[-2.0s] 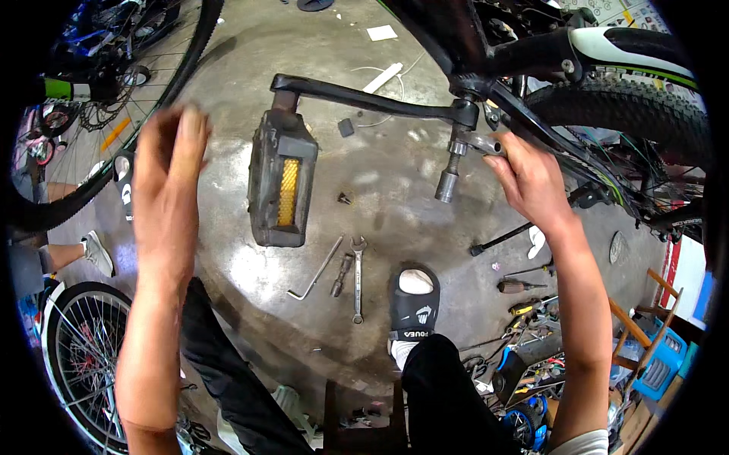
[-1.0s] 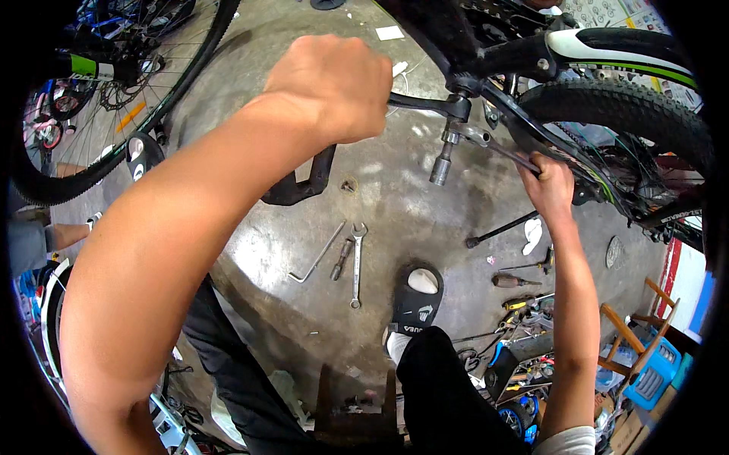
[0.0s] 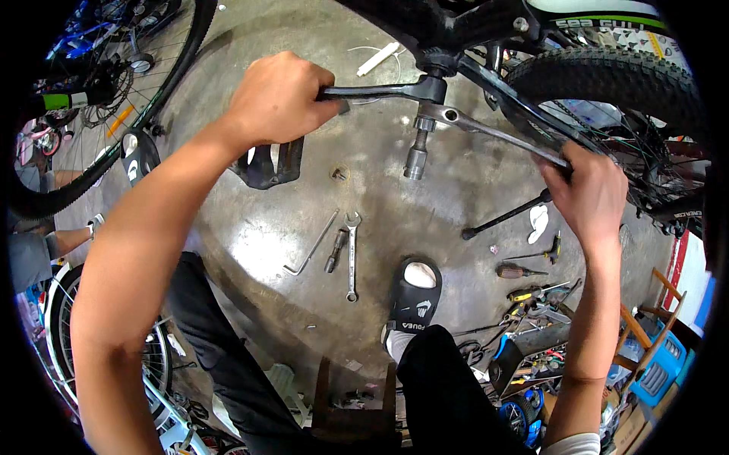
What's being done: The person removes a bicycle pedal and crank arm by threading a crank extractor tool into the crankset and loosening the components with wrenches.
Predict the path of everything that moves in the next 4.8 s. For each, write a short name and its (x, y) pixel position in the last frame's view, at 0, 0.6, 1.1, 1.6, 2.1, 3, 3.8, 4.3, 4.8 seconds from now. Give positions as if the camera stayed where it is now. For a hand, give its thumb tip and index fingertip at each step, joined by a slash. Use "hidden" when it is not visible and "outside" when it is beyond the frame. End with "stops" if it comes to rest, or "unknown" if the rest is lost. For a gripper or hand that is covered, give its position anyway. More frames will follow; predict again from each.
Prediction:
metal crank extractor tool: (419, 143) (420, 142) (425, 134) (436, 136) (422, 140) (431, 142) (425, 140) (421, 135) (428, 133)
black crank arm with pedal: (336, 92) (345, 96) (350, 89) (361, 87) (348, 90) (356, 93) (353, 92) (344, 87) (352, 85)
left hand: (332, 103)/(312, 100) (333, 107)/(316, 104) (331, 100)/(319, 96) (339, 97)/(326, 92) (332, 102)/(316, 98) (346, 102)/(326, 103) (332, 101)/(319, 97) (316, 96)/(302, 92) (323, 95)/(305, 99)
right hand: (545, 158)/(572, 171) (546, 136)/(563, 124) (534, 126)/(551, 130) (543, 132)/(565, 132) (552, 141)/(565, 115) (528, 172)/(553, 179) (515, 170)/(541, 169) (500, 154)/(529, 170) (503, 157)/(525, 168)

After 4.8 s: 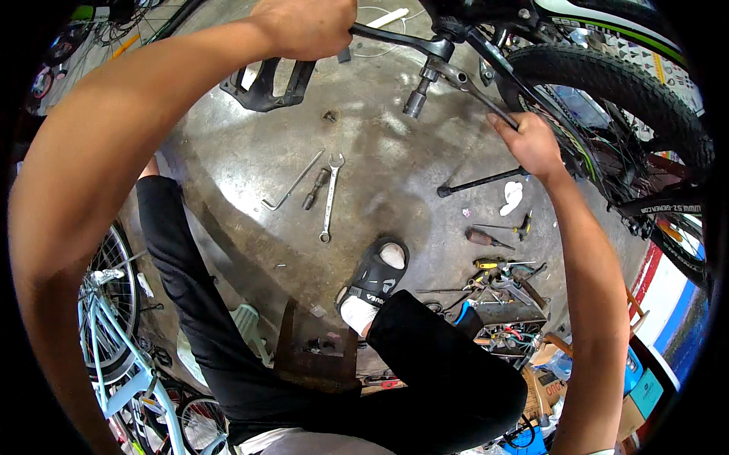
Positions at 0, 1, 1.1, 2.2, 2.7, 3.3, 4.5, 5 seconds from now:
large adjustable wrench: (483, 98) (488, 99) (497, 104) (483, 101) (475, 93) (470, 97) (431, 151) (413, 156)
left hand: (335, 33)/(317, 34) (333, 37)/(321, 34) (346, 37)/(333, 30) (347, 41)/(332, 34) (343, 26)/(334, 30) (331, 35)/(324, 34) (328, 17)/(319, 22) (332, 27)/(340, 4)
right hand: (489, 121)/(509, 138) (488, 114)/(495, 119) (495, 113)/(502, 116) (474, 107)/(486, 118) (477, 108)/(486, 115) (468, 109)/(484, 120) (431, 180)/(439, 182) (400, 147)/(423, 144)

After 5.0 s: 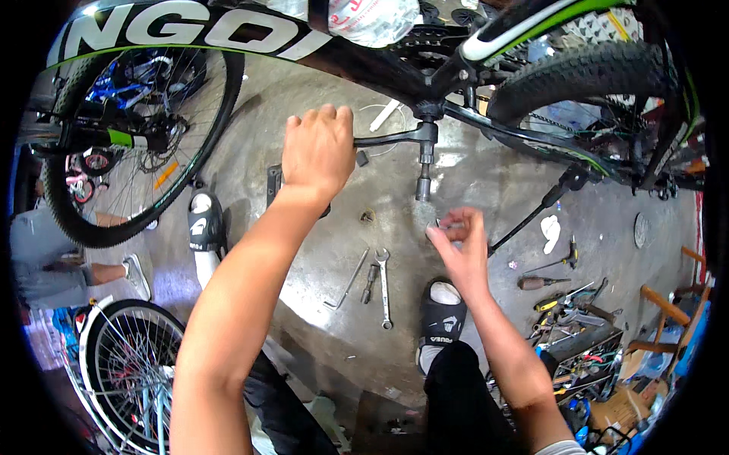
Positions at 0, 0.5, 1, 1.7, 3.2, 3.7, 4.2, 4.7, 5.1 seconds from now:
large adjustable wrench: (448, 231) (433, 233) stops
black crank arm with pedal: (362, 142) (341, 140) stops
left hand: (342, 142)/(341, 119) (304, 295)/(269, 284) (312, 299)/(271, 279) stops
right hand: (430, 228)/(450, 218) (431, 190)/(413, 200) (443, 182)/(420, 183) (447, 178)/(412, 184) (434, 179)/(416, 189) (444, 180)/(422, 180) (432, 184)/(410, 191) (446, 182)/(417, 183) (448, 181)/(410, 182)

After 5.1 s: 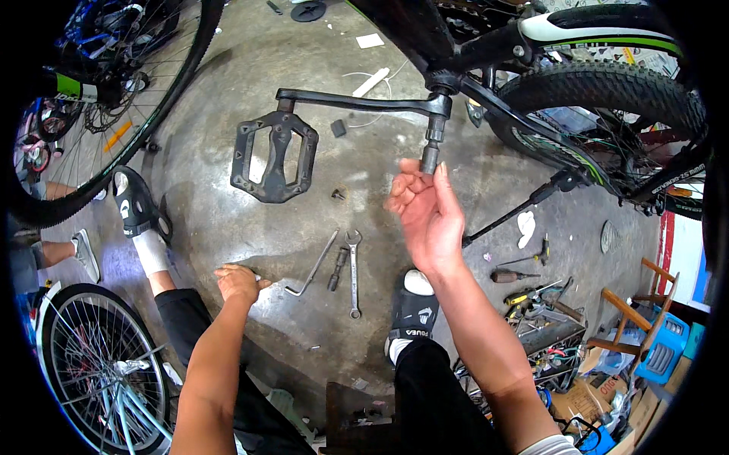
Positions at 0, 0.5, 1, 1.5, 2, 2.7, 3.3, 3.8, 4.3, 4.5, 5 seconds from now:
large adjustable wrench: (410, 218) (410, 218) (410, 218) (410, 218) (410, 218) (427, 239) (454, 223) (498, 183) (484, 168) (464, 161) (466, 161)
right hand: (448, 165)/(402, 161) (445, 167)/(404, 160) (448, 164)/(414, 161) (441, 160)/(420, 163) (436, 160)/(421, 166) (413, 218)/(421, 209) (445, 234)/(448, 228) (495, 195)/(505, 179) (498, 181)/(503, 166) (489, 173)/(488, 163) (481, 171)/(487, 169)

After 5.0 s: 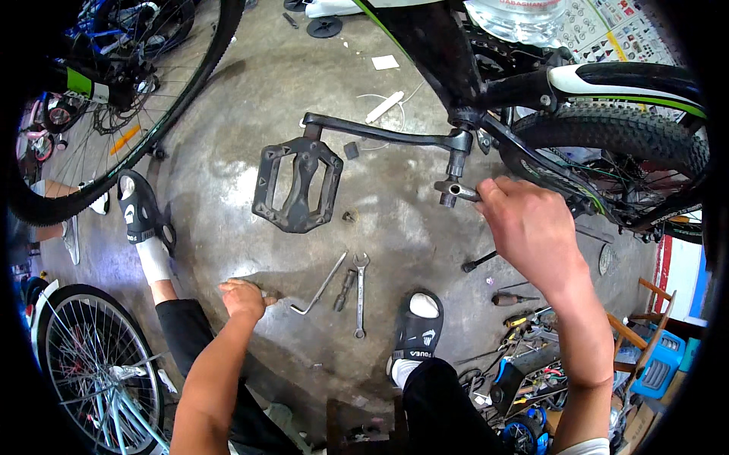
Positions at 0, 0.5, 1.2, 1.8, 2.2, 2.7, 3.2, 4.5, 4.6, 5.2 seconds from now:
large adjustable wrench: (481, 197) (483, 199) (496, 206) (497, 208) (494, 201) (485, 200) (472, 195) (432, 207) (438, 209) (503, 206)
black crank arm with pedal: (357, 129) (357, 129) (379, 143) (380, 139) (378, 132) (375, 131) (369, 127) (382, 132) (385, 133) (395, 130)
left hand: (272, 303)/(228, 278) (337, 141)/(335, 86) (341, 141)/(332, 145) (344, 130)/(342, 138) (340, 135)/(334, 134) (340, 138)/(332, 136) (340, 142)/(330, 144) (334, 134)/(332, 136) (337, 133)/(336, 135) (347, 126)/(349, 130)
right hand: (494, 207)/(500, 205) (487, 215)/(500, 206) (507, 221)/(526, 211) (510, 206)/(532, 222) (506, 208)/(520, 214) (491, 208)/(495, 207) (439, 192)/(439, 189) (410, 204)/(411, 216) (418, 212)/(419, 222) (545, 229)/(537, 204)

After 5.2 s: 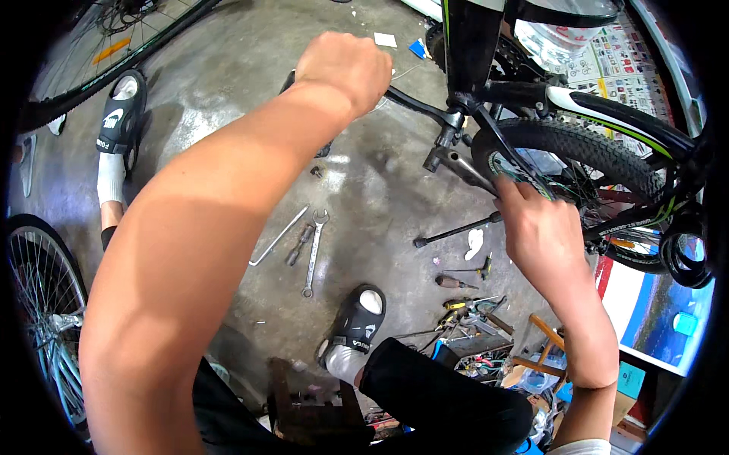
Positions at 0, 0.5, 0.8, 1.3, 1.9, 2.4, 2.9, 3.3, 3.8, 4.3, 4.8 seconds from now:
large adjustable wrench: (481, 181) (478, 180) (461, 174) (469, 175) (469, 173) (466, 179) (464, 178) (462, 180) (449, 173) (437, 170) (433, 172)
metal crank extractor tool: (440, 148) (441, 151) (425, 149) (441, 150) (437, 149) (435, 151) (435, 150) (434, 150) (431, 150) (430, 154) (424, 157)
black crank arm with pedal: (395, 96) (398, 98) (379, 94) (395, 96) (386, 90) (384, 92) (385, 89) (385, 90) (386, 89) (388, 87) (376, 84)
left hand: (355, 79)/(354, 84) (357, 81)/(355, 86) (349, 76)/(346, 77) (355, 81)/(352, 81) (347, 79)/(342, 77) (346, 81)/(341, 80) (347, 81)/(344, 80) (352, 84)/(346, 80) (353, 84)/(347, 78) (360, 81)/(352, 74) (350, 79)/(342, 72)
right hand: (512, 209)/(509, 187) (509, 196)/(510, 197) (506, 189)/(509, 193) (497, 194)/(501, 190) (498, 188)/(502, 192) (480, 192)/(495, 197) (470, 190)/(486, 195) (455, 183)/(471, 194) (436, 181)/(447, 181) (416, 155)/(427, 159) (414, 156)/(424, 166)

